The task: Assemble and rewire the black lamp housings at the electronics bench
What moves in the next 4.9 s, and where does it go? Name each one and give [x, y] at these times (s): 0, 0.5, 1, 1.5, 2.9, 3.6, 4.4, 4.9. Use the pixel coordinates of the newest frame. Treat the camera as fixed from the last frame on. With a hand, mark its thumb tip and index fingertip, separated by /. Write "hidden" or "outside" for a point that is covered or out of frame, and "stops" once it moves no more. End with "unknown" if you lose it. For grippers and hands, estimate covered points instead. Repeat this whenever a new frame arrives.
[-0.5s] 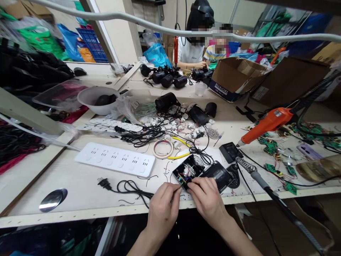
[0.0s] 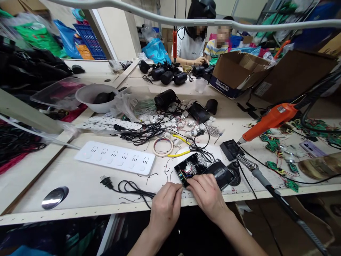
black lamp housing body with circuit board: [190, 169] [191, 169] [191, 166] [188, 164] [180, 172] [176, 182] [182, 183] [180, 182]
black curved lamp housing cover: [219, 174] [219, 174] [219, 174] [219, 174] [211, 177] [180, 170] [183, 173] [181, 172]
left hand: [179, 189]/[184, 189] [179, 186]/[184, 188] [181, 184]/[186, 186] [183, 181]/[180, 183] [175, 189]/[173, 193] [172, 188]/[164, 177] [174, 190]/[165, 173] [175, 189]/[162, 172]
right hand: [190, 185]/[186, 181] [191, 183]/[187, 181] [189, 182]/[185, 182] [189, 178]/[184, 178] [199, 187]/[216, 166] [181, 182]/[186, 155] [183, 190]/[188, 164] [180, 190]/[184, 163]

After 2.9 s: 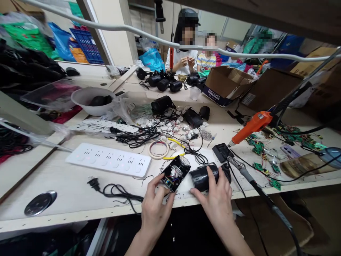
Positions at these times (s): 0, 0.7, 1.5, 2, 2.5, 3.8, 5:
black lamp housing body with circuit board: [175, 173] [172, 181] [177, 182] [176, 182] [176, 182] [176, 181] [178, 179]
black curved lamp housing cover: [205, 177] [176, 169] stops
left hand: [170, 189]/[169, 193] [168, 188]/[160, 176] [170, 191]/[162, 173] [170, 189]/[159, 172] [170, 190]/[160, 172] [169, 190]/[158, 171] [168, 193]/[162, 170]
right hand: [193, 187]/[209, 166] [177, 181]/[182, 155] [178, 190]/[183, 164] [175, 190]/[180, 163] [174, 192]/[180, 163] [171, 189]/[179, 163] [173, 191]/[176, 163]

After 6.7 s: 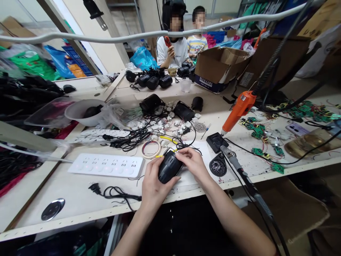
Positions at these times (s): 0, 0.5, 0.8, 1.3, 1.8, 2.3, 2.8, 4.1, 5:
black power cord with plug: [115, 193] [115, 193] [115, 193] [115, 193] [115, 193] [115, 193] [126, 201] [119, 204] [119, 204]
soldering iron in round-based coil stand: [225, 160] [225, 160] [225, 160] [225, 160] [225, 160] [225, 160] [225, 160] [241, 159] [249, 157]
left hand: [176, 174]/[164, 157] [176, 175]/[164, 158] [175, 175]/[164, 159] [168, 166]/[159, 154] [172, 169]/[161, 155] [170, 158]/[158, 150] [175, 166]/[160, 152] [175, 169]/[161, 152] [165, 181]/[155, 165]
right hand: [176, 153]/[177, 153] [176, 154]/[177, 153] [176, 154]/[176, 153] [172, 150]/[174, 152] [173, 151]/[174, 154] [173, 175]/[174, 183] [165, 188]/[168, 196] [228, 162]/[242, 156] [184, 158]/[187, 151]

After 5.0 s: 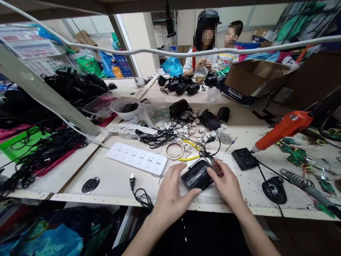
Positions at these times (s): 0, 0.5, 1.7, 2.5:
black lamp housing body with circuit board: [197, 178] [199, 179] [205, 197] [215, 204]
black curved lamp housing cover: [196, 174] [198, 175] [205, 194] [215, 202]
black power cord with plug: [142, 197] [142, 197] [146, 194] [154, 187]
left hand: [190, 186]/[182, 167] [201, 190]/[193, 172] [145, 167]/[150, 159] [151, 162]/[154, 167]
right hand: [210, 167]/[211, 161] [208, 176]/[208, 166] [206, 203]/[203, 185] [212, 209]/[213, 190]

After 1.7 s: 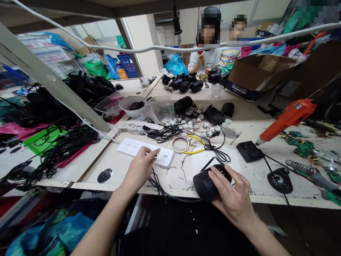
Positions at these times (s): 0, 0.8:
black lamp housing body with circuit board: [211, 183] [221, 189]
black curved lamp housing cover: [211, 181] [221, 187]
black power cord with plug: [156, 181] [163, 176]
left hand: [154, 158]/[158, 152] [160, 154]/[162, 159]
right hand: [212, 189]/[209, 172] [218, 194]/[218, 176]

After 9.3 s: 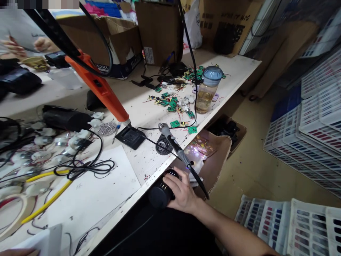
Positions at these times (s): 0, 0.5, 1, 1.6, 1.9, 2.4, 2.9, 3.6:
black lamp housing body with circuit board: [165, 189] [155, 228] outside [32, 240] [36, 244] [32, 251] [60, 231] [54, 237]
black curved lamp housing cover: [166, 187] [157, 224] [41, 253] [32, 237] [35, 242] [29, 248] [57, 226] [51, 232]
right hand: [160, 202]/[163, 178] outside/[155, 215] outside/[25, 254] [63, 232]/[8, 243] [66, 252]/[15, 249] [55, 235]/outside [70, 200]/[70, 182] outside/[35, 204]

